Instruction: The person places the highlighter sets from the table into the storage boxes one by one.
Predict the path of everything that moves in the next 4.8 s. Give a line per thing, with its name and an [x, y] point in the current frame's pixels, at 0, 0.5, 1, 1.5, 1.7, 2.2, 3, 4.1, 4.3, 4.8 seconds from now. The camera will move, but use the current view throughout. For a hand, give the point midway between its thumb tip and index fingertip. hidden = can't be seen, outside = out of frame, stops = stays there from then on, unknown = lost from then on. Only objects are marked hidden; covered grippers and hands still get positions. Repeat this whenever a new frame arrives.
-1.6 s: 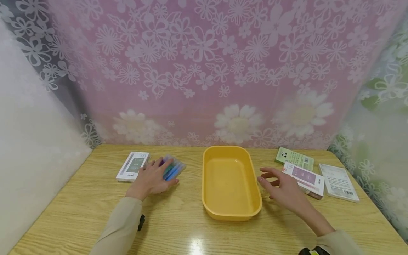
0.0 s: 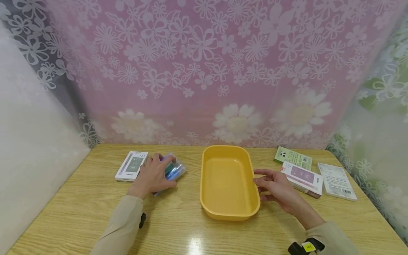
clear pack of colored highlighters: [169, 171] [172, 169] [178, 168] [190, 169] [194, 170] [204, 171] [218, 175] [228, 183] [228, 185] [228, 190]
left hand: [181, 171] [184, 170] [190, 170] [200, 173] [204, 174] [214, 177] [230, 180] [239, 188] [238, 190] [239, 194]

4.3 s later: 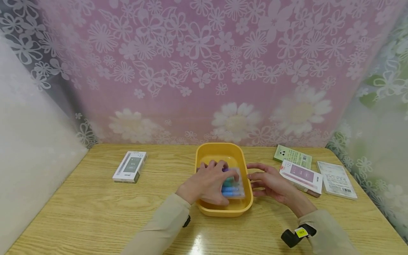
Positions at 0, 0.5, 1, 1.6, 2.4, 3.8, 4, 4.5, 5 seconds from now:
left hand: [237, 190] [238, 194] [237, 195] [239, 193] [230, 168] [196, 158] [190, 157] [173, 156] [156, 155]

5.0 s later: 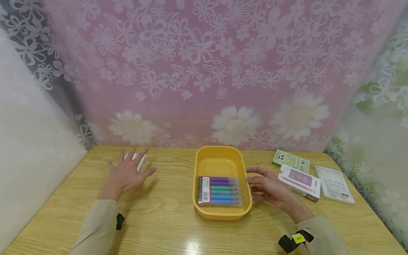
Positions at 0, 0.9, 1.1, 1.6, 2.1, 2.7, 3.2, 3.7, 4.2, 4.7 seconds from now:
white box with gray-green panel: [135, 162] [135, 163] [135, 163] [136, 163] [142, 160] [159, 150] [175, 147] [185, 147] [195, 148] [203, 150]
left hand: [156, 157] [149, 165] [147, 164] [146, 163] [151, 161] [168, 153] [184, 154] [193, 154] [203, 155] [211, 158]

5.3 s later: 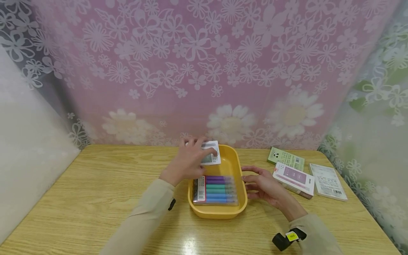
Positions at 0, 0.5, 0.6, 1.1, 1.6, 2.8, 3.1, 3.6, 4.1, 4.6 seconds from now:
white box with gray-green panel: [206, 154] [211, 156] [213, 156] [218, 160] [217, 163] [216, 166] stops
left hand: [215, 160] [219, 163] [221, 163] [225, 166] [225, 168] [219, 163] [201, 162] [195, 169] stops

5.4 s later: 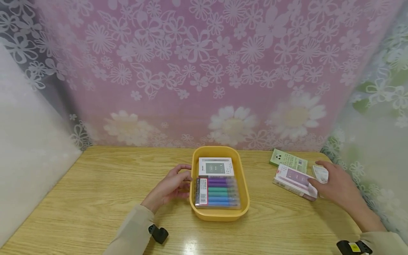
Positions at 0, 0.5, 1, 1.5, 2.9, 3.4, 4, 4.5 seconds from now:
flat white box with printed text and barcode: [322, 175] [327, 179] [327, 176] [327, 174] [311, 169] [301, 167] [282, 165] [273, 159]
right hand: [315, 171] [326, 181] unknown

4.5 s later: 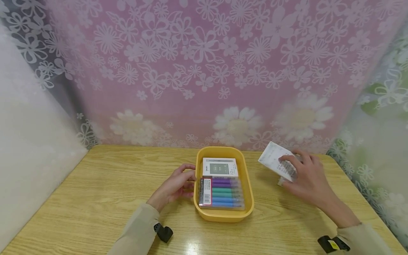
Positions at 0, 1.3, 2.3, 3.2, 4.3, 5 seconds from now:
flat white box with printed text and barcode: [280, 161] [254, 161] [232, 162] [219, 164] stops
right hand: [286, 171] [263, 169] [241, 168] [228, 169] [228, 170] [234, 174]

